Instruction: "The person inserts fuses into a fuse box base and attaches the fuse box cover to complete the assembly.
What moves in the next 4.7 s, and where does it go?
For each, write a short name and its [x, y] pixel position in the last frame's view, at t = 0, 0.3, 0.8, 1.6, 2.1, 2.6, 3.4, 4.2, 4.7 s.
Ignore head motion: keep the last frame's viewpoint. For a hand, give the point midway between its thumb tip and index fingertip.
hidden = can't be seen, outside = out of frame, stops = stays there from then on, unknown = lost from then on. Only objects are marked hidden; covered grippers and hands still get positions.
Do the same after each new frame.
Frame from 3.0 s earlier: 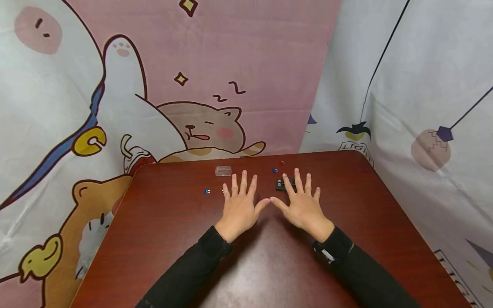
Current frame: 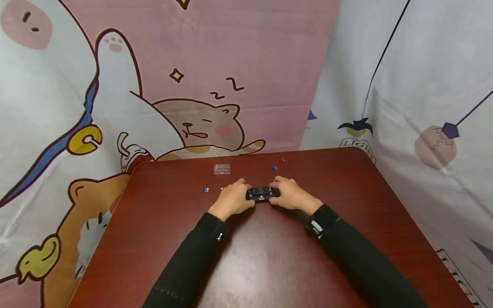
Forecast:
right hand: [269, 195] [265, 198] [263, 198] [263, 198] [273, 175] [275, 170] [273, 169] [273, 167] [269, 168]

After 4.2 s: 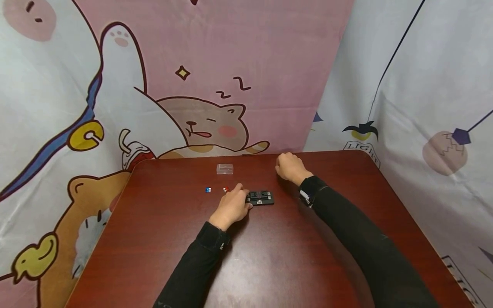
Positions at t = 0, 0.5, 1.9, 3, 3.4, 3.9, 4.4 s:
small blue blade fuse: hidden [274, 169] [264, 189] [262, 191] hidden hidden hidden
right hand: [277, 168] [273, 170] [262, 191] stops

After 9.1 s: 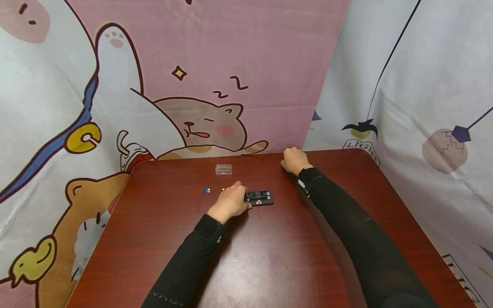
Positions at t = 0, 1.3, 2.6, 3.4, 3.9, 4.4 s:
small red blade fuse: hidden [278, 164] [263, 191] [262, 192] hidden hidden
right hand: [285, 162] [278, 164] [263, 194] stops

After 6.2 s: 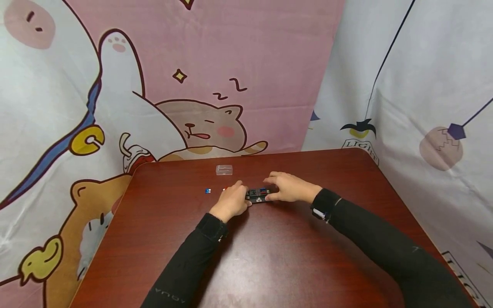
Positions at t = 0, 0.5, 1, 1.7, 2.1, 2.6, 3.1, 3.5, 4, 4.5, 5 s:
left hand: [249, 200] [249, 199] [250, 198] [248, 200] [233, 192] [223, 189] [225, 190] [226, 190] [225, 190] [223, 190] [226, 186]

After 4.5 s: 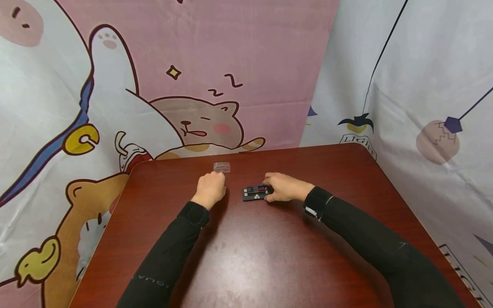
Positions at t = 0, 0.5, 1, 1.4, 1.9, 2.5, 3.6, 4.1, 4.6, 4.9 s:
small red blade fuse: hidden hidden [238, 176] [246, 182] [250, 185] [251, 186] hidden hidden hidden hidden
left hand: [220, 187] [223, 184] [235, 178] [245, 182] [248, 185] stops

